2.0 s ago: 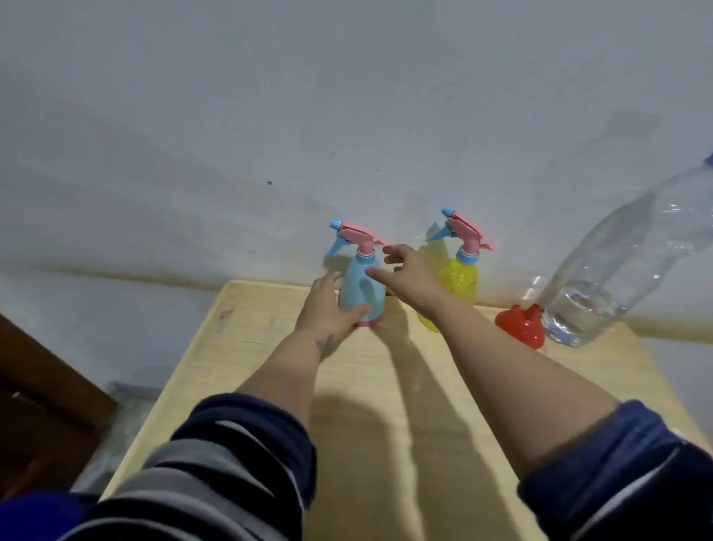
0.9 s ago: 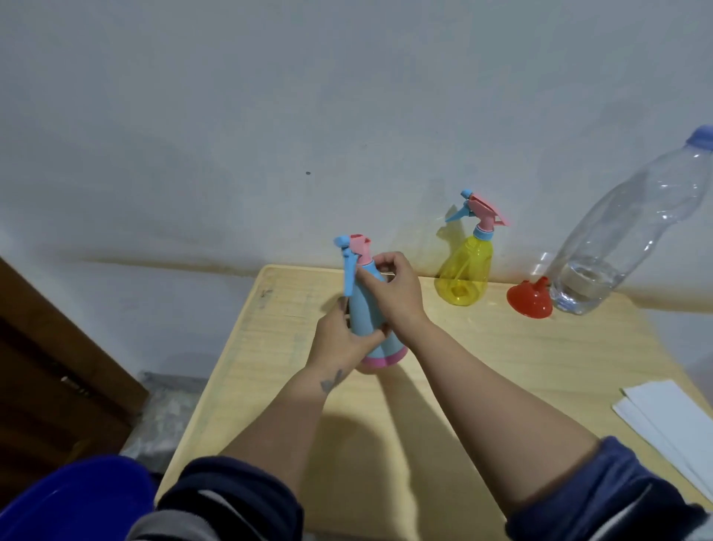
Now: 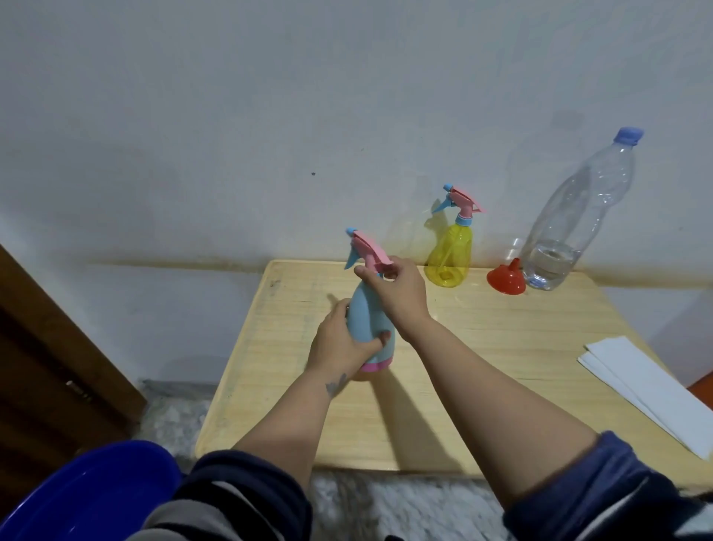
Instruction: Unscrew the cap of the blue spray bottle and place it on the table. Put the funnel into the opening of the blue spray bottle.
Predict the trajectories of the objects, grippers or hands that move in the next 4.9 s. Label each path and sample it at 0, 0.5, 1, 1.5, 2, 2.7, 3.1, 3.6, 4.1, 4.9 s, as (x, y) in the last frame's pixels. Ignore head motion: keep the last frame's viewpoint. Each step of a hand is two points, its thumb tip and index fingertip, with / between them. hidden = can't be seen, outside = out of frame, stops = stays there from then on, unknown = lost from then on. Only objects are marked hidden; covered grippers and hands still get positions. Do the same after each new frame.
light blue spray bottle with pink base: (369, 321) (376, 324) (374, 339) (372, 342) (372, 343) (431, 333) (441, 325) (443, 324) (427, 330) (391, 340)
pink and blue trigger spray nozzle: (368, 250) (359, 254) (391, 185) (383, 274) (376, 308) stops
red plastic funnel: (507, 278) (507, 278) (507, 278) (507, 278) (507, 278) (507, 278) (507, 278) (503, 277) (503, 280) (462, 277)
left hand: (391, 334)/(360, 305) (396, 332)/(367, 310) (390, 355)/(358, 320) (389, 361)/(362, 324) (387, 361)/(361, 324) (453, 349)/(420, 311) (467, 338)/(433, 305) (473, 335)/(436, 299) (458, 344)/(419, 309) (412, 358)/(382, 319)
right hand: (357, 265)/(369, 268) (364, 269)/(366, 261) (383, 212)/(395, 201) (390, 289)/(397, 280) (381, 313)/(392, 302) (467, 316)/(474, 311) (500, 295)/(522, 282) (494, 284)/(524, 278) (491, 285)/(514, 274) (447, 273)/(467, 249)

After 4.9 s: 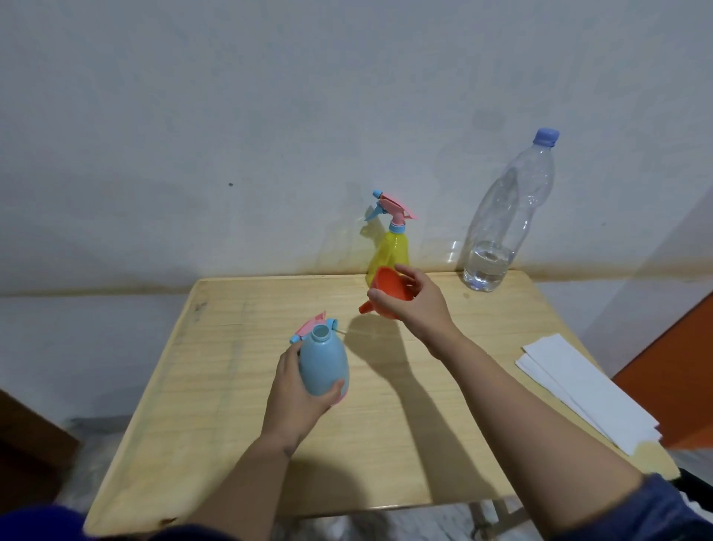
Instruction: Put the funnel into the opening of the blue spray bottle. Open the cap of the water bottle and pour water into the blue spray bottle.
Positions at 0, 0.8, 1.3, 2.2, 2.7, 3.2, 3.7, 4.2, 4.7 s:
red plastic funnel: (389, 292) (337, 301) (320, 310) (312, 312) stops
left hand: (343, 383)/(310, 342) (342, 383)/(309, 341) (342, 383)/(309, 342) (339, 385)/(307, 344) (337, 406)/(293, 357) (444, 393)/(419, 370) (520, 274)/(492, 244) (534, 240)/(486, 208) (534, 242)/(490, 215)
right hand: (370, 291)/(394, 262) (316, 330)/(336, 272) (305, 344)/(315, 280) (353, 297)/(352, 291) (412, 359)/(411, 344) (503, 362)/(488, 338) (569, 236)/(563, 222) (542, 129)/(548, 134) (530, 153)/(543, 143)

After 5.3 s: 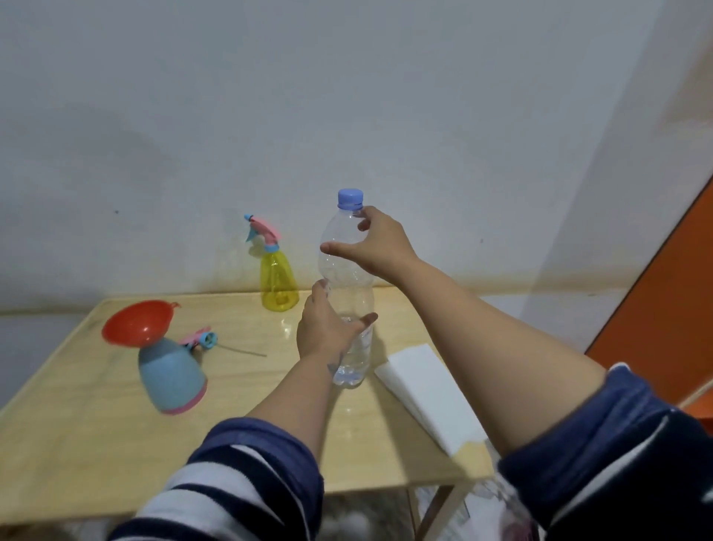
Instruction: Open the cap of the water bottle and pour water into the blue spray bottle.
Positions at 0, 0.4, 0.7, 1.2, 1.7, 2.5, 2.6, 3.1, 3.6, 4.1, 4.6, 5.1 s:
light blue spray bottle with pink base: (172, 376) (172, 376) (172, 376) (172, 376) (172, 376) (172, 376) (172, 376) (172, 376) (172, 376) (172, 376) (174, 372) (189, 372)
clear plastic water bottle: (348, 288) (336, 327) (336, 336) (344, 328) (344, 328) (341, 330) (341, 329) (338, 326) (340, 326) (336, 329) (290, 330) (270, 344)
small blue bottle cap: (350, 199) (336, 235) (335, 246) (328, 242) (326, 246) (354, 208) (385, 247) (380, 408) stops
left hand: (375, 310)/(323, 279) (366, 360)/(310, 319) (360, 372)/(311, 323) (358, 373)/(317, 322) (357, 376)/(317, 322) (355, 379)/(316, 321) (355, 380)/(317, 322) (357, 378)/(317, 322) (356, 379)/(317, 327) (337, 398)/(313, 336) (171, 389)/(138, 375) (176, 358)/(146, 341)
right hand: (323, 243)/(352, 211) (299, 294)/(340, 248) (290, 272)/(335, 245) (315, 241)/(321, 238) (296, 238)/(345, 242) (343, 216)/(342, 203) (368, 257)/(378, 241) (375, 419)/(382, 396) (363, 351)/(366, 335) (298, 347)/(330, 310) (259, 338)/(299, 264) (213, 347)/(228, 286)

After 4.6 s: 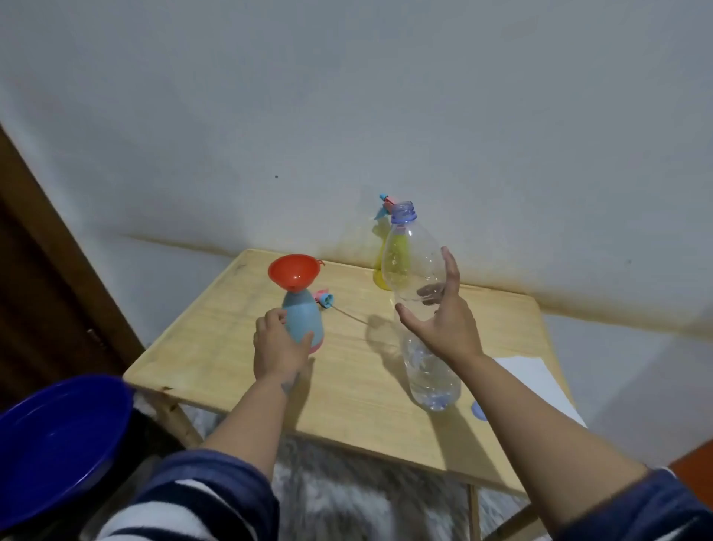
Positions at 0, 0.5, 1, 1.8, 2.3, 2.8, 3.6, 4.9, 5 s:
clear plastic water bottle: (419, 307) (396, 314) (395, 332) (402, 325) (406, 321) (405, 316) (406, 320) (445, 282) (446, 282)
left hand: (309, 333)/(285, 314) (311, 308)/(288, 288) (310, 313)/(296, 291) stops
right hand: (397, 306)/(447, 247) (358, 305)/(376, 254) (347, 322)/(362, 273) (361, 323)/(368, 270) (364, 318)/(370, 262) (366, 314)/(371, 258) (367, 318)/(373, 262) (414, 274)/(469, 261) (412, 277)/(471, 264)

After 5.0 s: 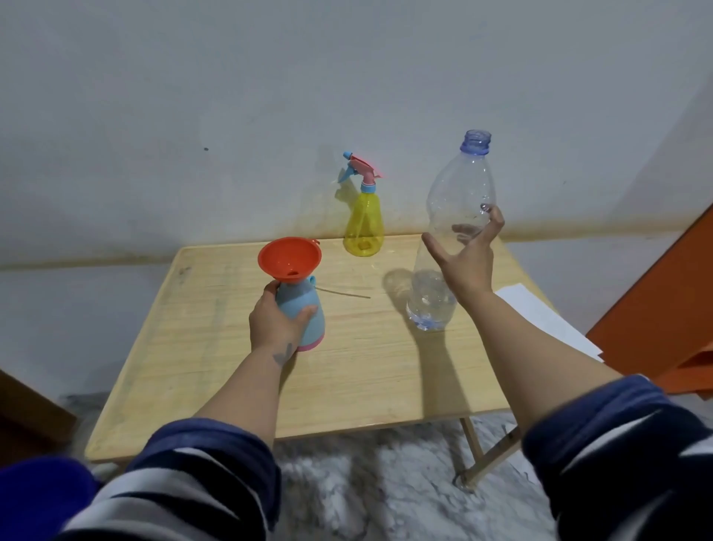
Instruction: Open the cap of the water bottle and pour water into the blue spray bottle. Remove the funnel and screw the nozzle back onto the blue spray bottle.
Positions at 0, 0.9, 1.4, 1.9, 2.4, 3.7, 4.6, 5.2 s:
light blue spray bottle with pink base: (300, 313) (299, 315) (300, 319) (299, 315) (297, 315) (297, 310) (271, 281) (250, 257)
pink and blue trigger spray nozzle: (312, 282) (312, 282) (312, 282) (312, 282) (312, 282) (291, 283) (258, 94) (233, 171)
red plastic funnel: (290, 259) (290, 259) (291, 262) (298, 232) (363, 317) (368, 324) stops
left hand: (314, 303)/(282, 282) (314, 305)/(280, 283) (312, 309)/(290, 288) (310, 311)/(288, 284) (313, 316)/(288, 284) (315, 318)/(287, 287) (284, 278)/(263, 251) (259, 241)/(245, 220)
right hand: (424, 235)/(478, 208) (384, 351)/(400, 323) (275, 292)/(314, 242) (276, 254)/(327, 207) (352, 341)/(381, 285) (297, 290)/(314, 282) (260, 119)/(258, 121) (232, 185)/(229, 189)

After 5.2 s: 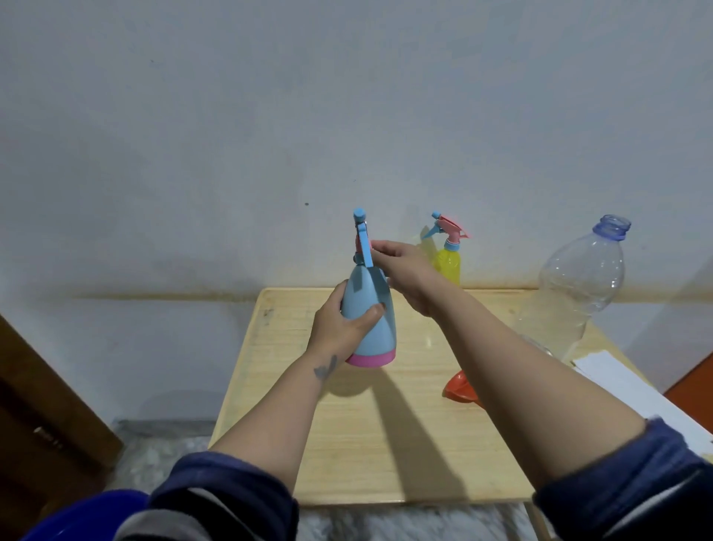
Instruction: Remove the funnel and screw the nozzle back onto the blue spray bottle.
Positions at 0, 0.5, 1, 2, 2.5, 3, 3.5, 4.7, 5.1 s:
light blue spray bottle with pink base: (369, 315) (377, 310) (386, 301) (383, 311) (388, 323) (417, 356) (475, 447) (497, 442) (480, 471)
pink and blue trigger spray nozzle: (362, 234) (374, 224) (391, 216) (383, 232) (389, 245) (413, 273) (458, 353) (459, 353) (444, 376)
left hand: (380, 301)/(364, 278) (387, 294)/(374, 280) (399, 282)/(394, 278) (400, 298)/(389, 278) (410, 324)/(380, 297) (440, 365)/(419, 343) (391, 400)/(378, 378) (374, 392)/(355, 394) (367, 394)/(351, 388)
right hand: (362, 248)/(353, 250) (369, 245)/(368, 250) (381, 239)/(373, 245) (380, 248)/(370, 250) (383, 266)/(380, 273) (399, 288)/(413, 283) (437, 339)/(431, 357) (440, 337)/(440, 364) (422, 358)/(423, 392)

